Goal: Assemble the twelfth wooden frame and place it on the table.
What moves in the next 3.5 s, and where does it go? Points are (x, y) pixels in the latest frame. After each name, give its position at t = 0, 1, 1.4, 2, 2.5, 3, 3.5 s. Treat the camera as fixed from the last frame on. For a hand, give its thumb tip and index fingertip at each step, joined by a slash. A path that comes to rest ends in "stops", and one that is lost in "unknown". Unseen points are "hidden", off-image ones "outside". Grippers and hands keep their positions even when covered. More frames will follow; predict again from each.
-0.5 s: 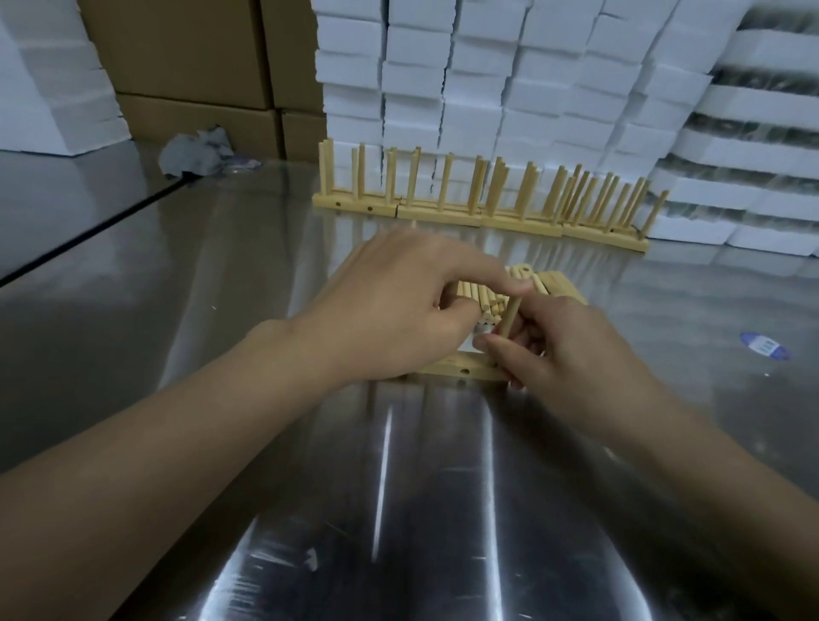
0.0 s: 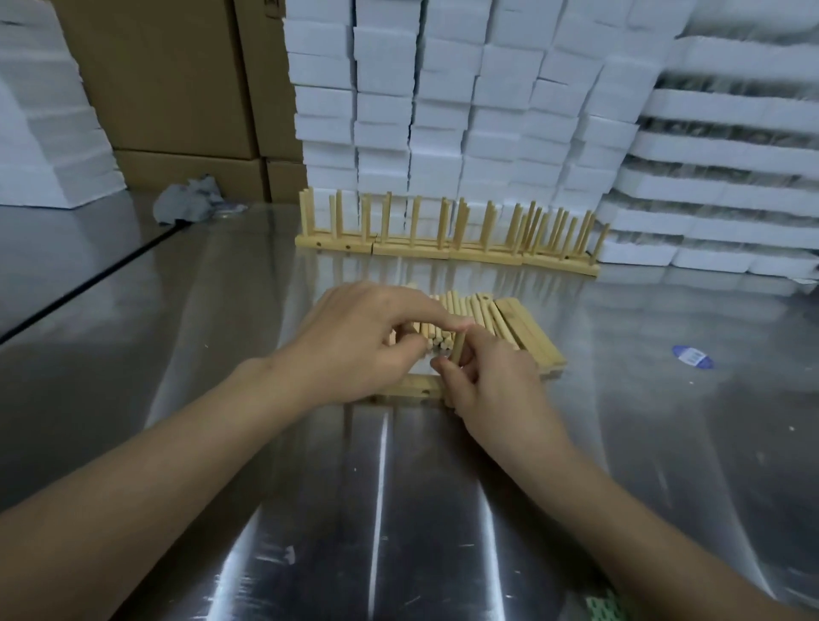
wooden frame with three upright dowels: (415, 382) (405, 353) (364, 230) (442, 250) (447, 243) stops
left hand: (419, 331)/(476, 317) (378, 370)/(380, 348) (340, 251)/(339, 241) (410, 265)/(408, 253) (413, 251)/(411, 252) (364, 237)/(357, 237) (338, 246)/(293, 244)
right hand: (435, 357)/(453, 365) (441, 359)/(466, 319) (450, 346)/(477, 296) (440, 363)/(448, 313) (441, 361)/(441, 324) (505, 305)/(500, 305) (578, 280)/(584, 286)

